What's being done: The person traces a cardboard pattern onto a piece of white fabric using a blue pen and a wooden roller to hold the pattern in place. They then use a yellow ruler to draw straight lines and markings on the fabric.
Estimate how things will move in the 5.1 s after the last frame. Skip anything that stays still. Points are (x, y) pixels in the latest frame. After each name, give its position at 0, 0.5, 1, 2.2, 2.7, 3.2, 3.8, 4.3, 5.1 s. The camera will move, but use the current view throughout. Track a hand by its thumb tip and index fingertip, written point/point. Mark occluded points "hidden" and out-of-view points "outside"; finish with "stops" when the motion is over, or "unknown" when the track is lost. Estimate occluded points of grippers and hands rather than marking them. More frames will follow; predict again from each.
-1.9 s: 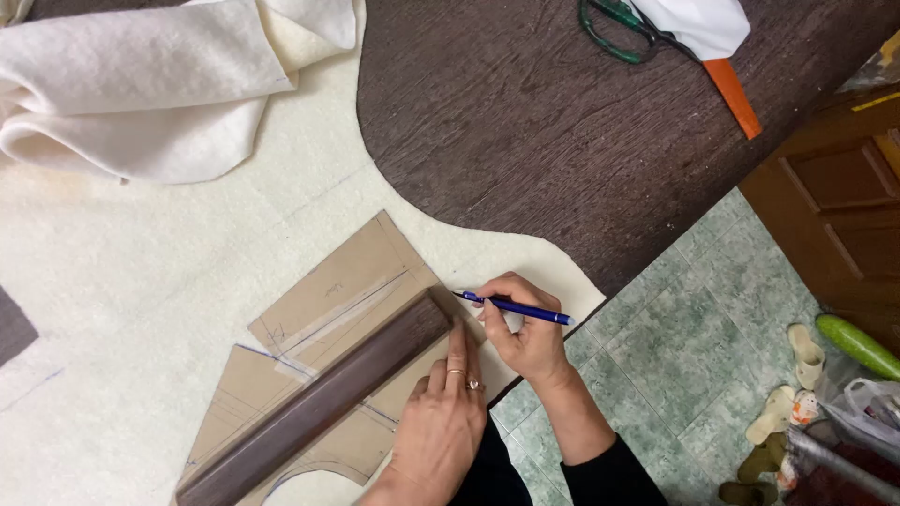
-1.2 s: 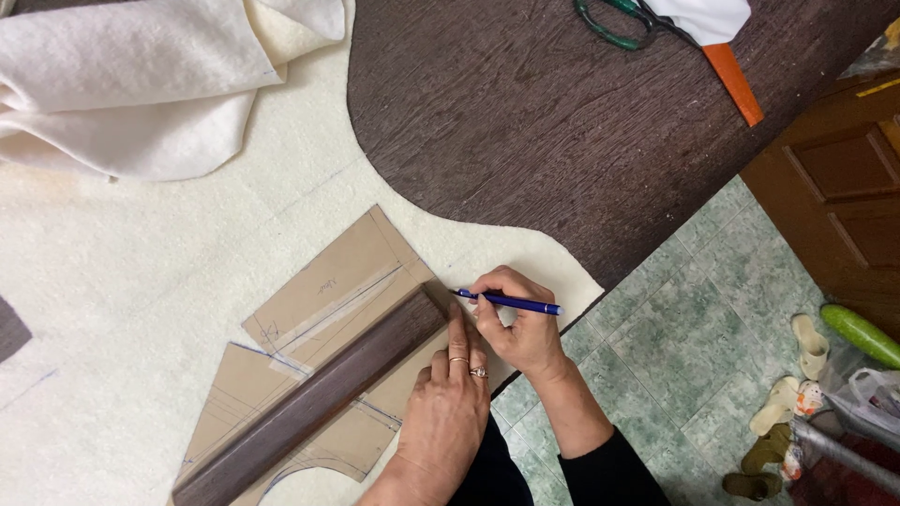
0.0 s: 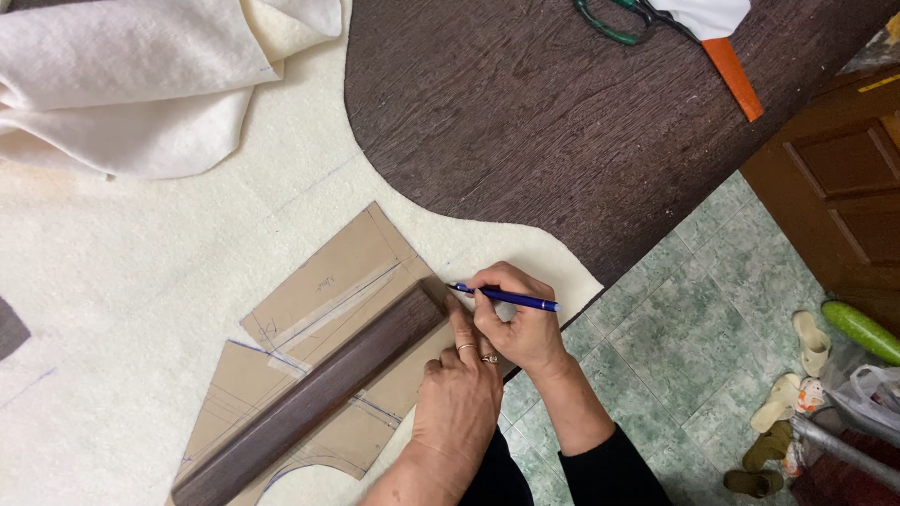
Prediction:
blue pen: (503, 297) (504, 297) (521, 306) (526, 317) (534, 328) (537, 332) (540, 340) (538, 342) (518, 390)
left hand: (484, 362)/(474, 311) (479, 363)/(475, 308) (469, 371)/(468, 318) (464, 381)/(468, 347) (463, 382)/(471, 324) (463, 384)/(474, 326) (462, 386)/(474, 331) (460, 387)/(473, 337) (337, 464)/(336, 457)
right hand: (480, 292)/(473, 287) (483, 293)/(475, 291) (493, 304)/(488, 305) (500, 315)/(494, 314) (510, 326)/(503, 325) (513, 331)/(505, 329) (514, 341)/(509, 342) (510, 343)/(506, 343) (486, 399)/(485, 392)

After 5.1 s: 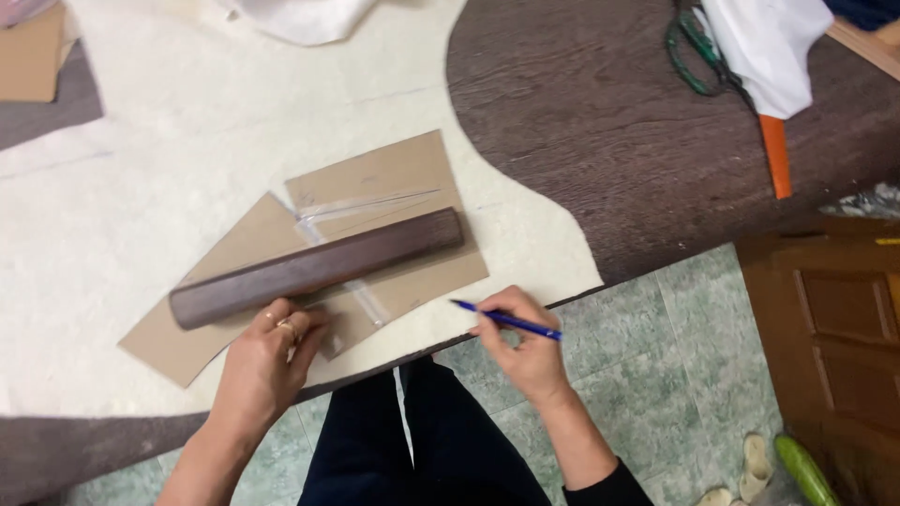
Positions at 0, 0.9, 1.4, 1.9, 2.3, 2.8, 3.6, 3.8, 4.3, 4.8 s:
blue pen: (508, 319) (373, 363) (371, 366) (377, 363) (369, 368) (376, 366) (389, 358) (407, 347) (412, 345) (425, 338)
left hand: (320, 333)/(322, 328) (326, 353)/(329, 343) (328, 358)/(333, 337) (326, 358)/(333, 336) (326, 356)/(332, 339) (326, 358)/(342, 340) (335, 351)/(354, 338) (334, 352)/(353, 337) (332, 354)/(350, 341) (347, 344)/(357, 346)
right hand: (477, 318)/(478, 311) (353, 363)/(347, 358) (351, 367)/(342, 362) (357, 362)/(349, 357) (347, 368)/(340, 365) (356, 364)/(348, 362) (369, 356)/(361, 353) (386, 344)/(378, 343) (392, 342)/(384, 341) (404, 335)/(398, 334)

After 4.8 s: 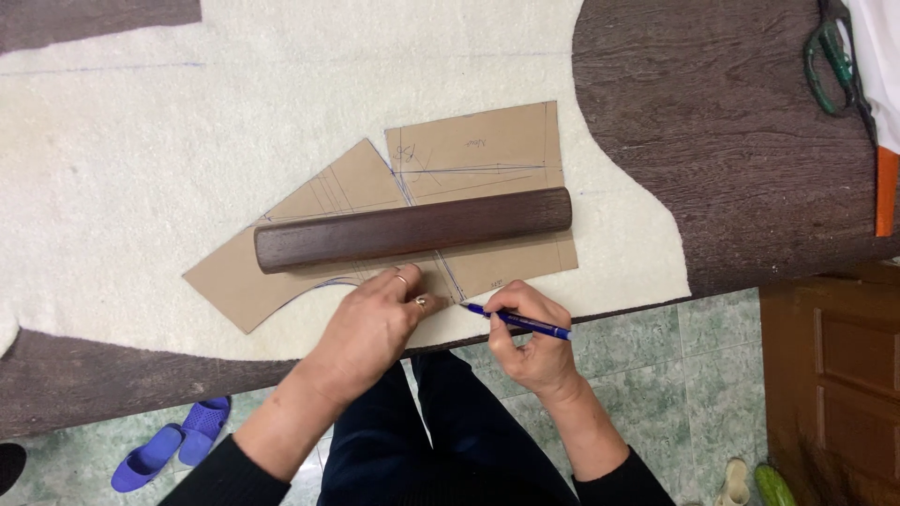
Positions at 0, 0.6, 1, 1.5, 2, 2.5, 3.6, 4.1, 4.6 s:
blue pen: (517, 320) (523, 318) (528, 317) (545, 311) (540, 316) (558, 307) (591, 306) (599, 298) (616, 294)
left hand: (422, 313)/(430, 317) (430, 306)/(463, 295) (425, 308)/(473, 289) (429, 304)/(484, 286) (435, 302)/(494, 280) (436, 305)/(493, 280) (494, 292)/(521, 283) (500, 286)/(539, 274) (502, 281)/(537, 275)
right hand: (494, 314)/(488, 312) (499, 310)/(493, 307) (503, 313)/(497, 310) (520, 305)/(514, 302) (515, 307)/(510, 305) (535, 298)/(530, 298) (569, 294)/(565, 294) (578, 287)/(574, 287) (592, 283)/(590, 283)

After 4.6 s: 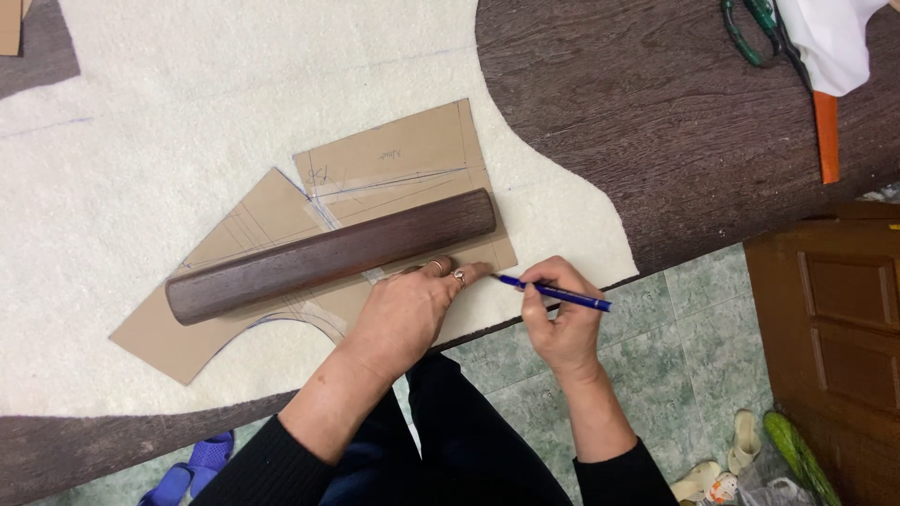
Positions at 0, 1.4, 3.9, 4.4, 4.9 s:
blue pen: (553, 291) (581, 281) (606, 337) (606, 334) (612, 294)
left hand: (437, 295)/(475, 282) (449, 296)/(503, 263) unknown
right hand: (529, 283)/(526, 284) (562, 273)/(559, 275) (582, 328)/(573, 308) (580, 327)/(570, 307) (590, 281)/(575, 255)

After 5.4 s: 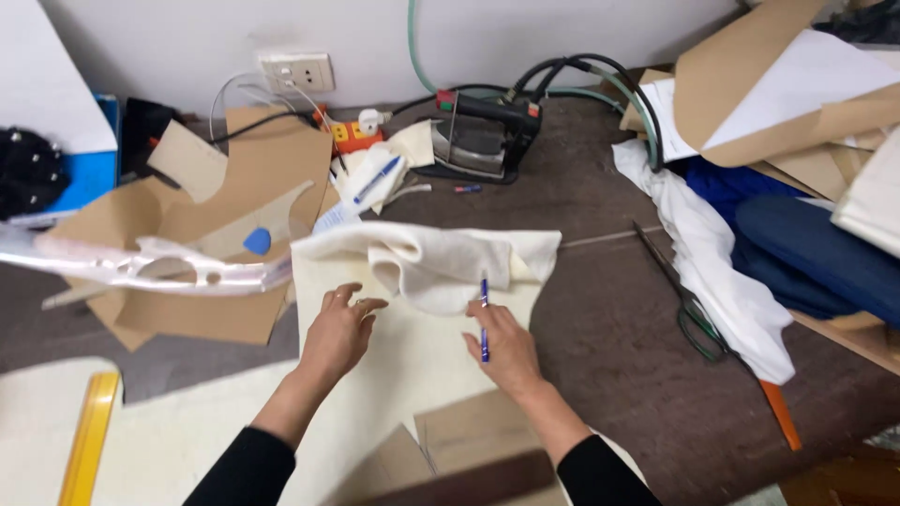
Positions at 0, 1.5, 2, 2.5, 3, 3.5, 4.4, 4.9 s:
blue pen: (484, 318) (538, 87) (503, 96) (471, 105) (520, 249) (619, 440) outside outside
large cream-white fabric: (398, 363) (395, 289) (399, 299) (402, 309) (386, 343) stops
left hand: (368, 320)/(381, 307) (313, 78)/(337, 60) unknown
right hand: (469, 340)/(467, 314) (518, 65)/(520, 69) unknown

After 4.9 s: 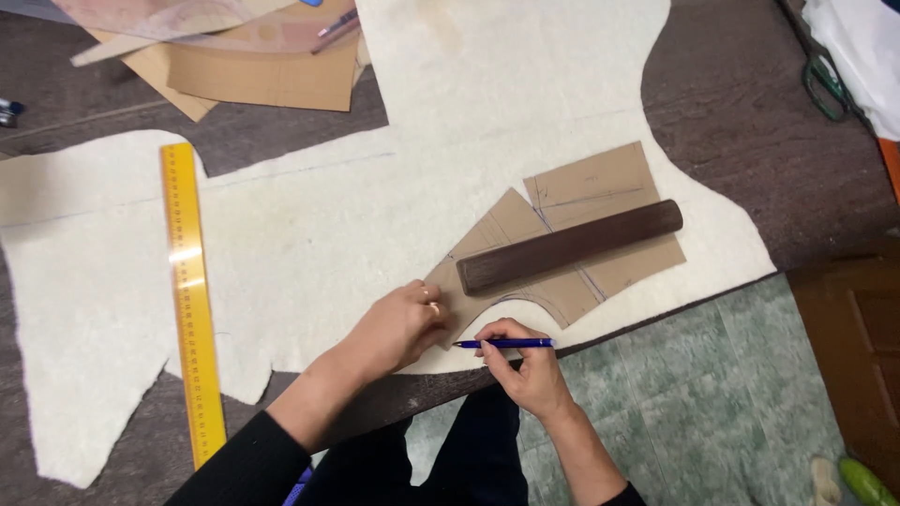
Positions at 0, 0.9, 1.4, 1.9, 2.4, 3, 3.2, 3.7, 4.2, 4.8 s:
blue pen: (505, 343) (497, 340) (499, 336) (506, 333) (510, 335) (530, 316) (524, 320) (536, 315) (554, 320) (551, 325)
left hand: (442, 340)/(443, 331) (444, 342)/(453, 319) (444, 345)/(455, 314) (442, 346)/(461, 309) (441, 346)/(459, 313) (443, 346)/(463, 310) (442, 344)/(465, 308) (441, 342)/(475, 310) stops
right hand: (480, 343)/(478, 339) (478, 339)/(474, 337) (479, 338)/(476, 336) (486, 332)/(481, 329) (488, 330)/(485, 329) (510, 312)/(505, 311) (506, 314)/(501, 315) (516, 308)/(510, 306) (534, 307)/(529, 305) (534, 310)/(527, 308)

